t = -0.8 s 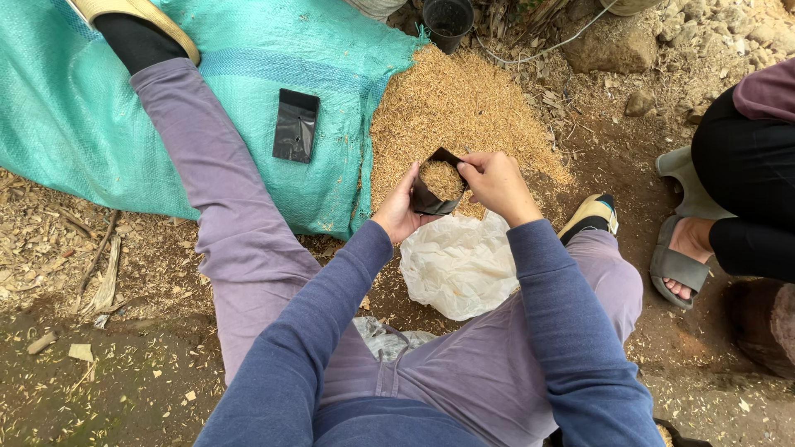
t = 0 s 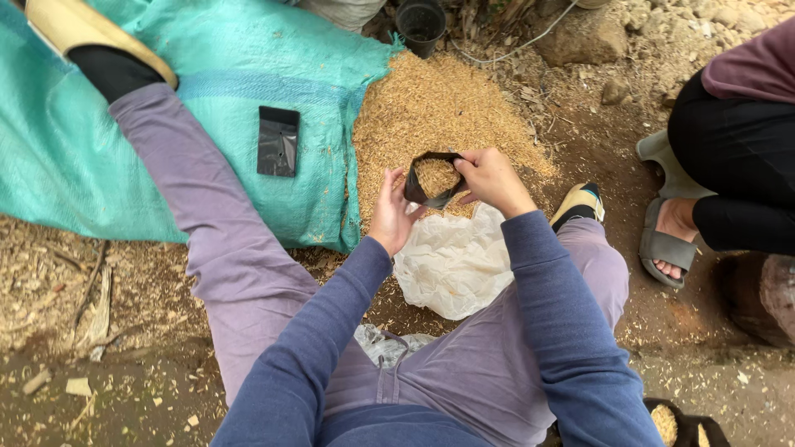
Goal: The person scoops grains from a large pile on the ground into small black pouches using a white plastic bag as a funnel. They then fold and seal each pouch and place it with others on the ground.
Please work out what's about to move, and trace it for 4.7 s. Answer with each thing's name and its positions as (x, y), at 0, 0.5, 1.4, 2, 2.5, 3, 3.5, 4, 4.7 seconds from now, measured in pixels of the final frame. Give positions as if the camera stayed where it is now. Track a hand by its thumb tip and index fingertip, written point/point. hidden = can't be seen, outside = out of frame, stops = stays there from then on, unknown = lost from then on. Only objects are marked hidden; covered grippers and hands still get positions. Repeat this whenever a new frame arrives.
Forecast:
black pouch filled with grain: (435, 180) (625, 221) outside outside hidden hidden hidden hidden hidden
stack of flat black pouches: (278, 142) (278, 142) (278, 142) (278, 142) (278, 142) (278, 142) (291, 126) (365, 120) (366, 124)
left hand: (384, 170)/(409, 169) (372, 187)/(378, 204) (388, 220)/(386, 213) (395, 220)/(393, 209) (271, 81)/(256, 63) (284, 145)/(271, 96) (308, 139)/(283, 86) (370, 108)/(363, 100) (377, 113)/(360, 100)
right hand: (457, 162)/(451, 167) (662, 235)/(644, 240) outside outside unknown

